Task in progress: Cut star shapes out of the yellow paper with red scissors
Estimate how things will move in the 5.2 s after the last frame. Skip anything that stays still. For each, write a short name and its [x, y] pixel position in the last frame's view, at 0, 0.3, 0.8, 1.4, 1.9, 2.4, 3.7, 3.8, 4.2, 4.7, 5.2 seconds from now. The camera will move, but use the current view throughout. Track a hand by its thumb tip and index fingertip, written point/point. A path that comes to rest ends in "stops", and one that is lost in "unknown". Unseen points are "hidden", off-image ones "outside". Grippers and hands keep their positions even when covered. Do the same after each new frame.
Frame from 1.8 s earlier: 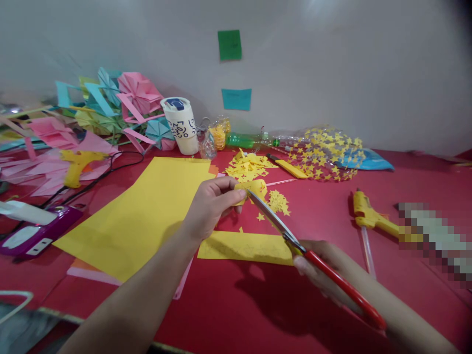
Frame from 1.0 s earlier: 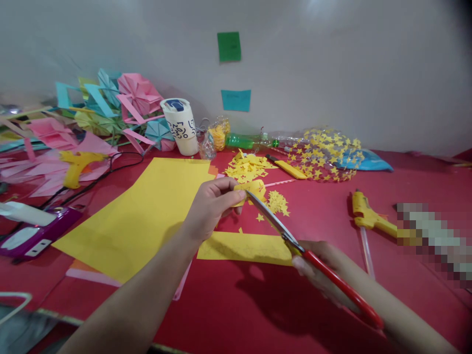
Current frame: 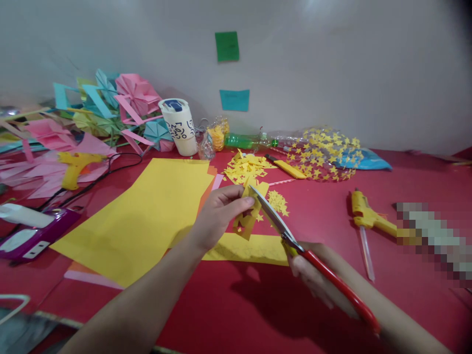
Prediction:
red-handled scissors: [302, 252] [302, 252] [303, 250] [304, 242] [305, 244] [300, 253] stops
yellow paper piece with star cutouts: [250, 206] [249, 207] [245, 199] [258, 187] [261, 184] [230, 181] [233, 177] [233, 177] [234, 179] [226, 188] [227, 196]
left hand: [255, 200]/[252, 206] [254, 200]/[253, 205] [249, 193]/[246, 203] [239, 184]/[239, 178] [268, 206]/[264, 223] [242, 187]/[245, 203] [242, 188]/[240, 200] [241, 188]/[239, 201] [240, 189]/[237, 201] [252, 195]/[251, 208] [254, 196]/[252, 212]
right hand: [284, 260]/[302, 277] [282, 258]/[304, 278] [284, 252]/[305, 273] [288, 242]/[303, 267] [289, 247]/[297, 271] [283, 263]/[300, 277] [283, 260]/[303, 276] [283, 259]/[303, 277] [280, 262]/[304, 277] [291, 261]/[301, 277] [288, 257]/[299, 278]

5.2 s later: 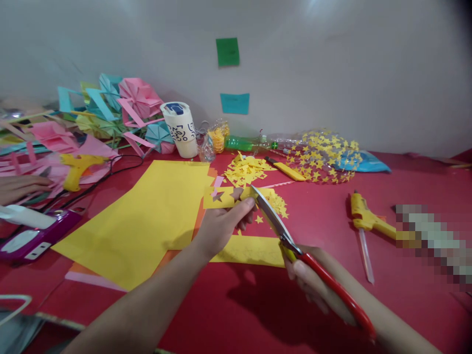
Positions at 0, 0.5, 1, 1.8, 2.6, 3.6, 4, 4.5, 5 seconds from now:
yellow paper piece with star cutouts: [227, 198] [226, 197] [226, 192] [248, 199] [242, 197] [244, 190] [244, 189] [247, 199] [248, 199]
left hand: [253, 199]/[252, 214] [252, 198]/[251, 213] [250, 198]/[252, 212] [246, 190]/[245, 201] [243, 191]/[241, 200] [243, 192]/[239, 202] [243, 193]/[239, 202] [249, 198]/[250, 206] [250, 199]/[253, 205]

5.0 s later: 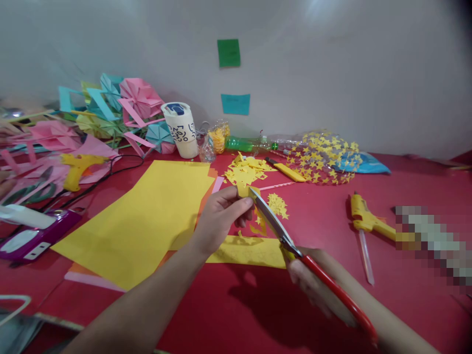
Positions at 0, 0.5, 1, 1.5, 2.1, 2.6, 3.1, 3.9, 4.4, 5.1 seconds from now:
yellow paper piece with star cutouts: [249, 200] [250, 206] [254, 186] [256, 185] [262, 200] [262, 201] [261, 203] [256, 203] [259, 194] [249, 218]
left hand: [251, 200]/[254, 206] [249, 197]/[247, 209] [243, 193]/[243, 204] [248, 195]/[246, 206] [245, 194]/[246, 203] [246, 195]/[245, 204] [245, 196]/[243, 206] [242, 193]/[243, 201] [249, 198]/[248, 204] [250, 196]/[250, 205]
right hand: [286, 258]/[301, 282] [284, 259]/[303, 278] [285, 268]/[304, 283] [288, 256]/[302, 279] [290, 264]/[304, 284] [282, 262]/[303, 281] [283, 262]/[307, 281] [286, 262]/[306, 281] [288, 264]/[302, 283] [275, 263]/[298, 281]

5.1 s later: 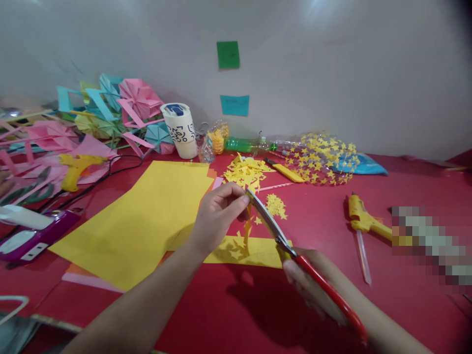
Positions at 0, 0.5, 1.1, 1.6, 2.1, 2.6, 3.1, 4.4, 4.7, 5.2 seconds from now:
red-handled scissors: [295, 257] [305, 233] [313, 223] [328, 210] [330, 208] [315, 213] [295, 217] [332, 212] [329, 218] [303, 229]
yellow paper piece with star cutouts: [247, 218] [245, 215] [244, 221] [220, 201] [231, 188] [241, 177] [241, 177] [241, 177] [241, 177] hidden
yellow paper strip with drawn stars: [243, 252] [243, 252] [243, 252] [243, 252] [243, 252] [243, 252] [246, 248] [251, 227] [218, 233] [216, 207]
left hand: [249, 197]/[248, 205] [246, 197]/[241, 204] [253, 205]/[256, 201] [225, 174]/[227, 168] unknown
right hand: [273, 263]/[296, 281] [294, 236]/[296, 261] [302, 222]/[304, 246] [310, 210]/[316, 230] [314, 206]/[315, 224] [303, 218]/[312, 232] [303, 232]/[307, 233] [306, 222]/[309, 224] [301, 228]/[306, 237] [290, 245]/[300, 250]

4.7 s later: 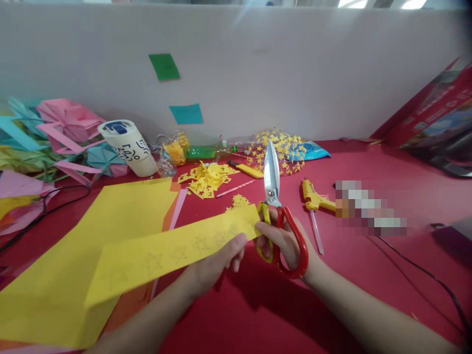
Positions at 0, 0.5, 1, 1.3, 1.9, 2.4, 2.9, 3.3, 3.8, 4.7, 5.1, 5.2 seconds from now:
red-handled scissors: [276, 208] [257, 224] [255, 234] [257, 233] [252, 244] stops
yellow paper strip with drawn stars: [177, 251] [171, 224] [154, 226] [162, 222] [146, 226] [159, 221] [163, 219] [165, 216] [163, 220] [168, 213] stops
left hand: [246, 235]/[244, 263] [212, 207]/[217, 231] [199, 204]/[207, 213] [198, 203]/[207, 212] [191, 201]/[202, 210] [200, 205]/[207, 226] [200, 206]/[208, 225] [200, 206]/[208, 222] [200, 205]/[207, 226] [199, 206]/[205, 222] stops
right hand: [254, 224]/[261, 231] [246, 242]/[257, 244] [244, 247]/[264, 245] [245, 245]/[262, 254] [240, 263]/[264, 265] [240, 262]/[263, 265] [238, 264]/[262, 266] [238, 263]/[261, 265] [239, 258]/[260, 271] [241, 255]/[266, 270] stops

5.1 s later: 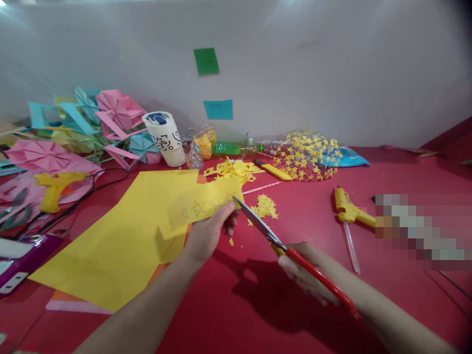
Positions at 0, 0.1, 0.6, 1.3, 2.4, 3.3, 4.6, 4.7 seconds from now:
yellow paper strip with drawn stars: [204, 204] [204, 203] [205, 203] [196, 236] [195, 255] [204, 200] [222, 185] [222, 185]
left hand: [231, 202]/[235, 217] [231, 202]/[235, 217] [231, 203]/[235, 218] [237, 204]/[244, 227] [241, 207]/[252, 230] [230, 200]/[234, 222] [230, 197]/[226, 184] [231, 198]/[226, 184]
right hand: [274, 257]/[297, 277] [274, 257]/[296, 277] [273, 257]/[297, 276] [273, 260]/[280, 285] [270, 261]/[280, 293] [275, 264]/[294, 281] stops

